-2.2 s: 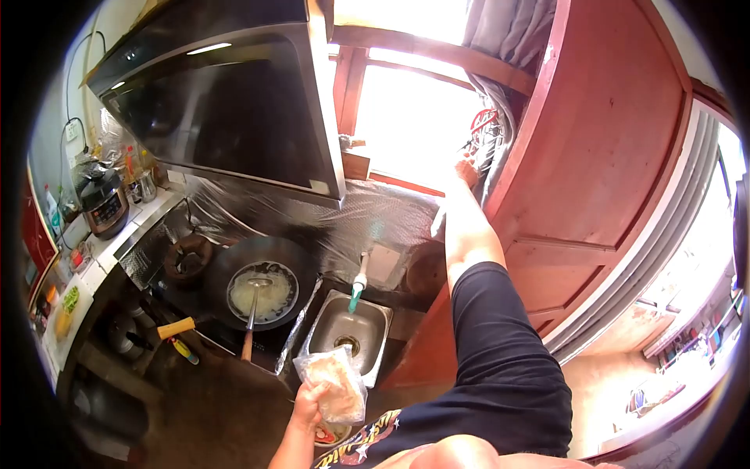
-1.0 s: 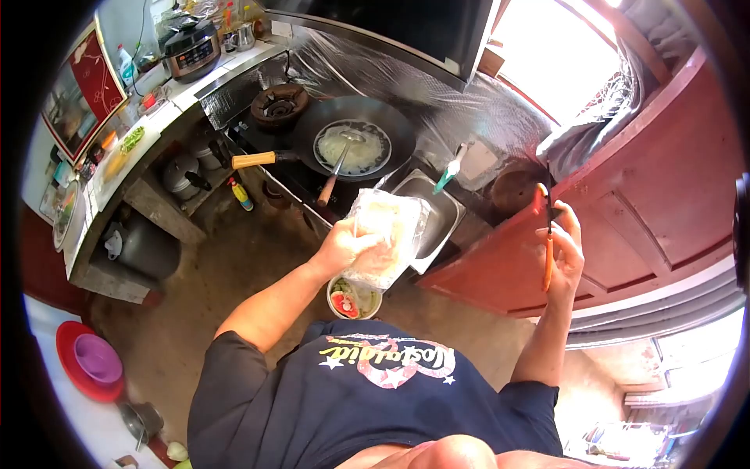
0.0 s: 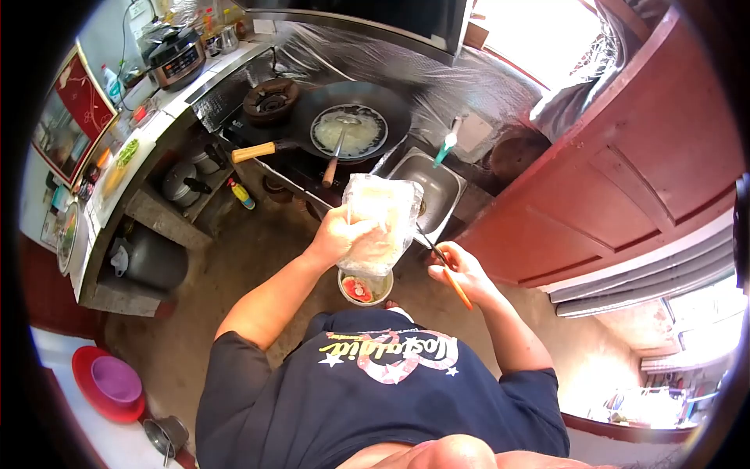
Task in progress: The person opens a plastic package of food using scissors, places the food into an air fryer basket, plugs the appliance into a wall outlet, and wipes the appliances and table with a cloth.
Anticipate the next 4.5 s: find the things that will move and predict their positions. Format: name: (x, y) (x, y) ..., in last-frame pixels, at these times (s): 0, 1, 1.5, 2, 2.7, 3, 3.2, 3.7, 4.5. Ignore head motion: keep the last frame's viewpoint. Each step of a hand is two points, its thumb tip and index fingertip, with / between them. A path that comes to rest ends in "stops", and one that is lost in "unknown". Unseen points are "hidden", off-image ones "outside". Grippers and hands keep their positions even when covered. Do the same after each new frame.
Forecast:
clear plastic food package: (380, 225) (382, 226) (378, 224) (380, 245) (378, 233) (385, 228) (396, 206) (375, 239) (423, 242)
orange-handled scissors: (445, 264) (443, 250) (498, 257) (509, 140) (601, 42) (589, 57) stops
left hand: (373, 223)/(379, 215) (379, 225)/(385, 215) (373, 224)/(378, 221) (376, 244)/(381, 235) (375, 231)/(376, 219) (382, 221)/(384, 213) (388, 208)/(393, 200) (374, 224)/(388, 220) (423, 232)/(418, 232)
right hand: (431, 274)/(435, 257) (432, 259)/(442, 249) (494, 256)/(492, 248) (537, 157)/(534, 155) (584, 57)/(584, 59) (573, 65)/(578, 68) (547, 64)/(556, 60) (420, 216)/(409, 208) (424, 228)/(429, 226)

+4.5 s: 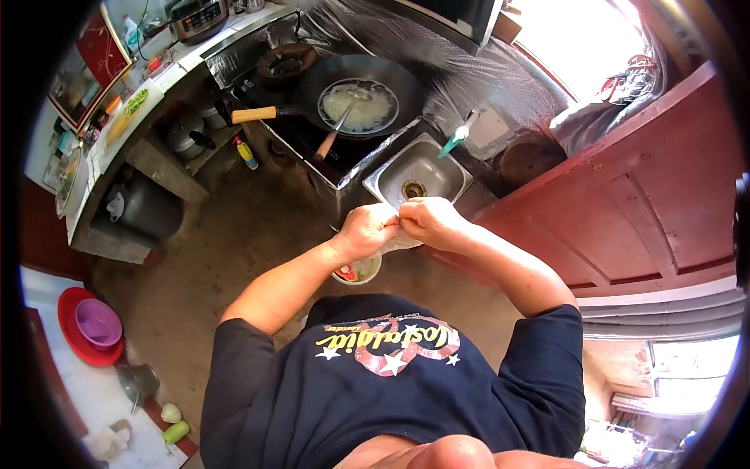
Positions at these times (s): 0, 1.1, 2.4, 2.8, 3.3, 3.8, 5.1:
clear plastic food package: (398, 238) (401, 209) (399, 224) (402, 226) (405, 235) (400, 250) (395, 250)
left hand: (400, 228)/(395, 226) (399, 214)/(398, 214) (402, 236)/(401, 233) (409, 242)/(411, 237) (402, 243)/(401, 237) (406, 233)/(412, 216) (395, 221)/(393, 224)
right hand: (402, 223)/(409, 222) (403, 206)/(404, 202) (404, 228)/(407, 236) (411, 232)/(419, 228) (420, 233)/(419, 234) (419, 233)/(419, 233) (418, 222)/(415, 213)

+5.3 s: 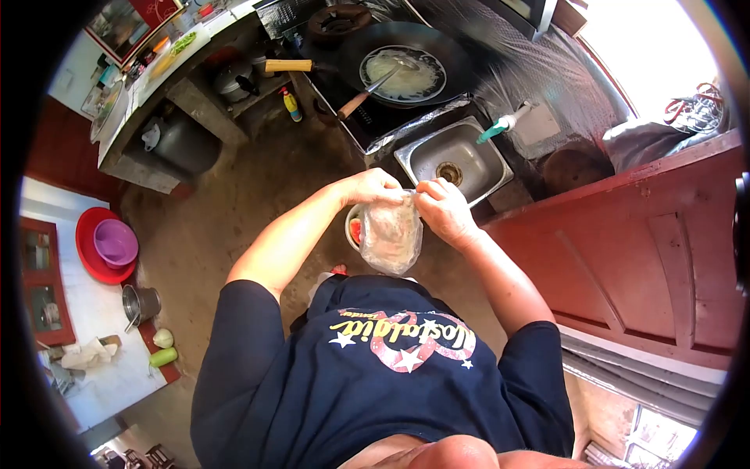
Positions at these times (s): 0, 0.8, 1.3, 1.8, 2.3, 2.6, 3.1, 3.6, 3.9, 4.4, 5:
clear plastic food package: (389, 232) (392, 231) (388, 212) (387, 227) (391, 231) (386, 223) (390, 214) (389, 219) (389, 218) (388, 234) (393, 223)
left hand: (401, 201)/(401, 202) (399, 205)/(402, 201) (400, 193)/(403, 175) (405, 211)/(404, 182) (406, 206)/(412, 184) (402, 201)/(397, 174) (401, 212)/(387, 174) (397, 222)/(396, 181) (403, 230)/(401, 193) (407, 217)/(402, 200) (402, 210)/(398, 194)
right hand: (424, 206)/(422, 200) (417, 200)/(413, 200) (415, 197)/(409, 197) (408, 200)/(405, 197) (412, 189)/(402, 191) (411, 190)/(403, 189) (402, 197)/(404, 198) (401, 209)/(400, 205) (398, 215)/(396, 218) (406, 198)/(408, 204) (402, 196)/(405, 194)

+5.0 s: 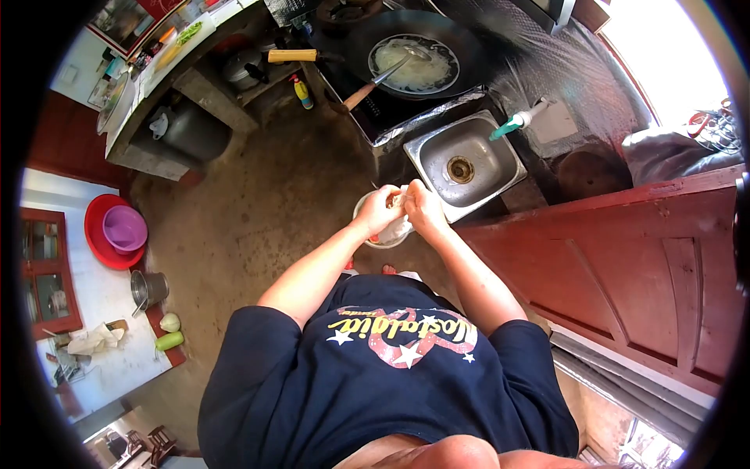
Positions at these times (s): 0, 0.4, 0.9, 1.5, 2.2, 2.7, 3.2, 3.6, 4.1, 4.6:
clear plastic food package: (396, 223) (399, 221) (414, 193) (407, 217) (396, 215) (402, 181) (398, 209) (387, 201) (409, 214) (416, 206)
left hand: (406, 210)/(403, 192) (407, 201)/(406, 197) (403, 213)/(402, 202) (396, 214)/(399, 205) (383, 210)/(390, 197) (397, 206)/(403, 190) (400, 208)/(396, 205) (388, 197)/(386, 195) (410, 194)/(409, 190) (412, 198)/(410, 195)
right hand: (407, 196)/(410, 193) (412, 199)/(413, 197) (427, 189)/(425, 191) (418, 198)/(419, 197) (416, 201)/(411, 206) (418, 183)/(414, 188) (411, 183)/(408, 189) (414, 181)/(418, 173) (422, 199)/(427, 194) (416, 183)/(424, 187)

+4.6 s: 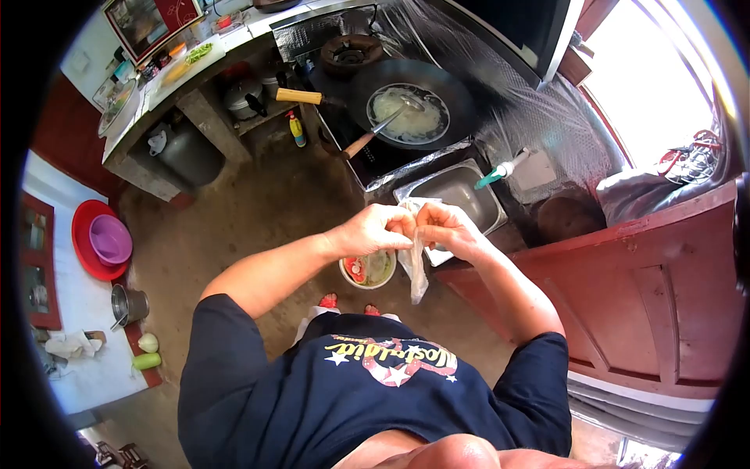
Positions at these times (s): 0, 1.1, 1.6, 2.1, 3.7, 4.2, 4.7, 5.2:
clear plastic food package: (414, 252) (378, 261) (367, 230) (365, 245) (393, 243) (388, 206) (390, 170) (326, 177)
orange-handled scissors: (680, 156) (680, 156) (680, 156) (680, 156) (680, 156) (680, 156) (588, 165) (426, 230)
left hand: (411, 245)/(409, 243) (377, 245)/(372, 247) (367, 237)/(364, 233) (362, 234)/(354, 228) (372, 220)/(400, 225) (371, 208)/(390, 195) (365, 161)/(384, 160) (306, 171)/(325, 167)
right hand: (415, 232)/(421, 235) (397, 238)/(398, 242) (380, 243)/(383, 240) (394, 226)/(395, 240) (554, 165)/(557, 161) (673, 128)/(675, 134) (589, 173)/(587, 163) (434, 250)/(428, 248)

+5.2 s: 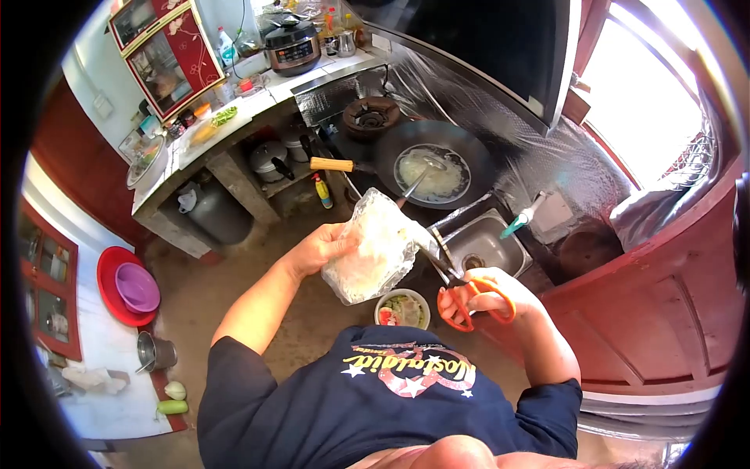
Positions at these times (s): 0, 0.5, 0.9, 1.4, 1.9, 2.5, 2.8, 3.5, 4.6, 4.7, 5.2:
clear plastic food package: (373, 246) (384, 270) (396, 269) (385, 273) (365, 269) (389, 291) (380, 292) (363, 281) (397, 267) (394, 272) (411, 279)
orange-handled scissors: (461, 285) (444, 270) (454, 271) (449, 274) (465, 288) (538, 296) (592, 192) (699, 145) (658, 149) stops
left hand: (356, 243)/(370, 237) (370, 273)/(382, 264) (379, 272)/(390, 265) (374, 273)/(385, 266) (350, 263)/(364, 257) (371, 289)/(382, 283) (367, 292)/(377, 283) (354, 286)/(361, 273) (384, 273)/(395, 264) (382, 276)/(395, 267) (415, 268)/(411, 265)
right hand: (472, 303)/(466, 302) (452, 278)/(441, 274) (478, 268)/(444, 272) (457, 273)/(434, 277) (452, 290)/(455, 297) (566, 287)/(568, 281) (606, 214)/(603, 210) (678, 152)/(681, 152) (427, 250)/(421, 237) (416, 257)/(409, 251) (417, 268)/(426, 269)

